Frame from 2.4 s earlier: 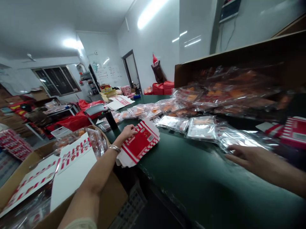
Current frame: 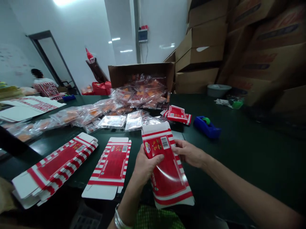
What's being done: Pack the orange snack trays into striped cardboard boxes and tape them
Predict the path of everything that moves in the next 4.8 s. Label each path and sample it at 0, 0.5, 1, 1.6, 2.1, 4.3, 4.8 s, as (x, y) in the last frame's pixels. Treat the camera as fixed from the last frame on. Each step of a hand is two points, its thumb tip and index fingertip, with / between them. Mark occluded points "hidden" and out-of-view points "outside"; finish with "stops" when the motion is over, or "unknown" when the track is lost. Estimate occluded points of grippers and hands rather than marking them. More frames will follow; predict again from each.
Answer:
red and white striped box: (166, 165) (174, 211) outside outside outside hidden (170, 224)
left hand: (163, 154)/(153, 142) (165, 194)/(159, 179) (162, 200)/(152, 176) (159, 195)/(157, 192) (171, 204)/(166, 204) unknown
right hand: (172, 148)/(164, 143) (183, 183)/(173, 173) (187, 207)/(184, 177) (192, 201)/(191, 199) (191, 210)/(194, 211) (225, 139)/(220, 139) (221, 141)/(218, 141)

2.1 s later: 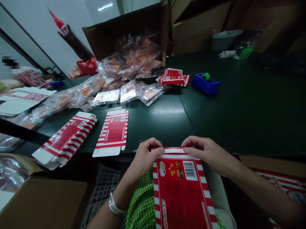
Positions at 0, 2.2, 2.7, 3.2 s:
red and white striped box: (183, 194) hidden (167, 166) (167, 124)
right hand: (181, 148)/(185, 150) (223, 90)/(218, 92) (218, 94)/(215, 95) (263, 64)/(267, 82)

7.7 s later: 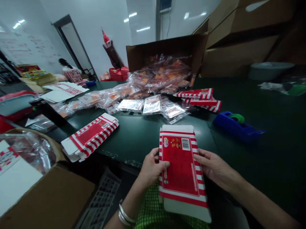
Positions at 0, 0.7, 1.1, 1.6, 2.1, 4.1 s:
red and white striped box: (182, 169) (184, 204) outside outside outside (192, 190)
left hand: (173, 162)/(165, 149) (172, 174)/(164, 158) (175, 179)/(175, 178) (182, 183)/(179, 184) (195, 179)/(187, 180) (195, 167)/(189, 172)
right hand: (190, 155)/(184, 150) (207, 190)/(199, 165) (215, 189)/(207, 189) (218, 192)/(217, 196) (221, 186)/(221, 191) (253, 129)/(247, 129)

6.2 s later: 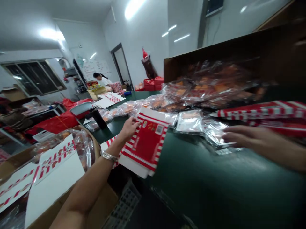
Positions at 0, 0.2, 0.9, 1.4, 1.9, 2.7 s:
red and white striped box: (146, 141) (200, 181) outside outside outside hidden
left hand: (142, 124)/(140, 124) (168, 145)/(165, 141) (192, 168)/(193, 170) outside/(243, 183) outside/(241, 218) outside

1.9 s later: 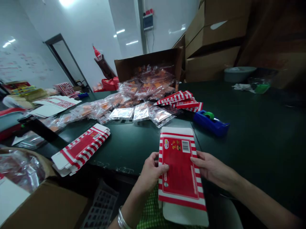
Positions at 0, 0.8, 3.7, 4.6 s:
red and white striped box: (181, 170) (186, 223) (180, 189) (174, 150)
left hand: (171, 165)/(164, 155) (168, 177)/(167, 178) (177, 162)/(174, 168) (180, 175)/(192, 178)
right hand: (188, 157)/(178, 149) (202, 190)/(193, 183) (217, 122)/(215, 123) (187, 160)/(184, 160)

